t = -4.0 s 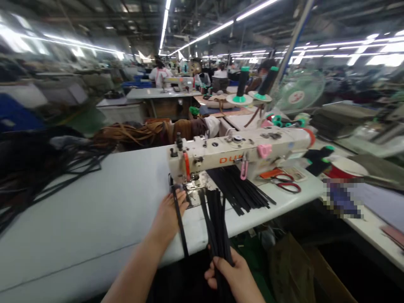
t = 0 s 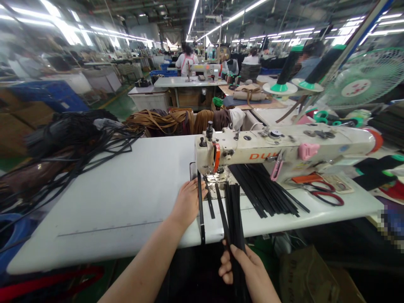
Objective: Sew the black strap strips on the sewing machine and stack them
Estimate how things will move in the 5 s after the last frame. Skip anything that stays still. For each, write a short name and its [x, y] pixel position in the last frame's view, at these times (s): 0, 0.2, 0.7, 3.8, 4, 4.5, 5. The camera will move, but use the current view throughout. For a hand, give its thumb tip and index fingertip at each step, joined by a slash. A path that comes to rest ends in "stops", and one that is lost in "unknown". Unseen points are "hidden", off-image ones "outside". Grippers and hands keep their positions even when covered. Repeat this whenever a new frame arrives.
long black sewn strap: [201, 206] [201, 206] [198, 198] hidden [191, 205] [194, 206] [201, 204]
right hand: [230, 241]/[224, 244] [230, 243]/[224, 246] [227, 245]/[229, 244] [218, 230]/[222, 232] [221, 231]/[223, 235] [232, 229]/[227, 235] [233, 233]/[227, 237]

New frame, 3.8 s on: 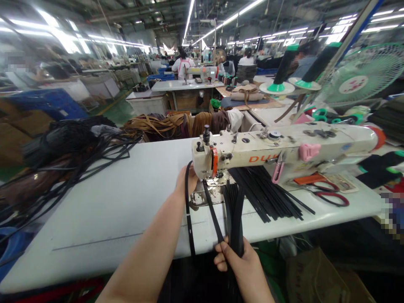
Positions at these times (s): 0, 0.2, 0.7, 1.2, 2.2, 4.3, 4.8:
bundle of black strap strips: [235, 231] [236, 232] [240, 236] [241, 237] [234, 243] [230, 233] [233, 239]
long black sewn strap: hidden [191, 210] [195, 211] [201, 210] [194, 209] [189, 205] [194, 207]
right hand: [220, 238]/[224, 239] [223, 239]/[225, 242] [234, 236]/[229, 242] [235, 240]/[229, 244] [226, 259]/[222, 258] [219, 242]/[218, 244] [222, 245]/[220, 249]

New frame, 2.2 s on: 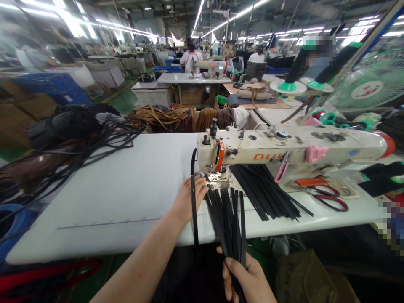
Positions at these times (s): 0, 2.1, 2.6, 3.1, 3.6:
bundle of black strap strips: [231, 237] [228, 227] [231, 233] [235, 235] [235, 235]
left hand: [206, 187]/[209, 182] [199, 173]/[204, 173] [199, 189]/[208, 186] [204, 189]/[209, 185] [205, 188]/[209, 185]
right hand: [223, 251]/[218, 250] [217, 234]/[215, 237] [220, 238]/[217, 241] [222, 240]/[223, 245] [223, 242]/[223, 247]

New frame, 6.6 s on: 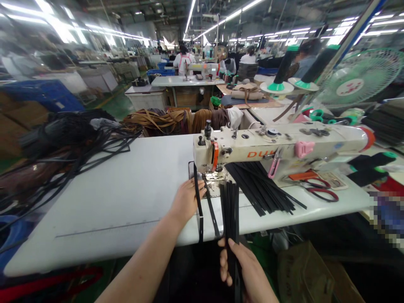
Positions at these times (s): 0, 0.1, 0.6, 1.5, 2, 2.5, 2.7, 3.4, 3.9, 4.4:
bundle of black strap strips: [232, 229] [233, 230] [235, 233] [232, 229] [228, 231] [225, 226] [224, 225] [225, 223] [227, 224] [229, 230]
left hand: [204, 189]/[207, 185] [204, 188]/[206, 184] [204, 187]/[207, 183] [204, 187]/[207, 183] [198, 177]/[202, 175] [201, 167]/[201, 162] [198, 167]/[201, 163] [200, 165]/[201, 163] [202, 189]/[206, 184] [204, 190]/[207, 184]
right hand: [228, 235]/[221, 243] [230, 238]/[223, 242] [225, 240]/[226, 245] [224, 238]/[223, 239] [221, 240]/[220, 243] [216, 230]/[219, 234] [216, 228]/[219, 233] [215, 226]/[220, 232] [219, 228]/[219, 231] [222, 239]/[219, 240]

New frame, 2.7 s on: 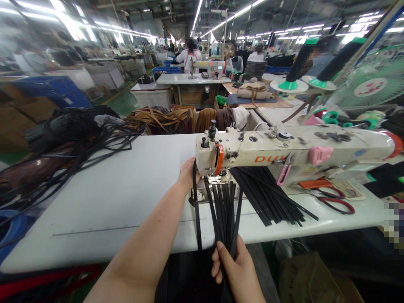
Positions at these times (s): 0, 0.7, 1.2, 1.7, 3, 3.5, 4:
bundle of black strap strips: [226, 233] [227, 232] [230, 233] [231, 240] [233, 239] [231, 236] [229, 233]
left hand: [201, 169]/[204, 164] [203, 166]/[203, 165] [204, 192]/[208, 187] [206, 193]/[209, 187] [207, 193]/[209, 184] [196, 185]/[201, 187] [207, 168]/[204, 159]
right hand: [217, 238]/[220, 241] [217, 235]/[221, 240] [220, 237]/[221, 240] [223, 250]/[220, 249] [224, 249]/[223, 250] [220, 242]/[221, 241] [218, 238]/[221, 236]

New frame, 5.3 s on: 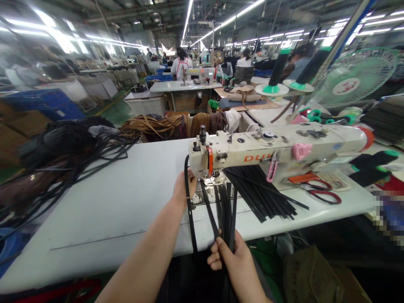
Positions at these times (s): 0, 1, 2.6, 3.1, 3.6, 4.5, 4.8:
long black sewn strap: [189, 204] [196, 207] [192, 207] hidden hidden [191, 205] [192, 205]
left hand: [196, 175]/[199, 176] [201, 195]/[205, 188] [195, 181]/[200, 180] unknown
right hand: [217, 233]/[220, 231] [231, 244]/[226, 253] [220, 244]/[220, 242] [215, 234]/[218, 230] [214, 231]/[218, 230] [215, 231]/[217, 232] [224, 233]/[217, 241]

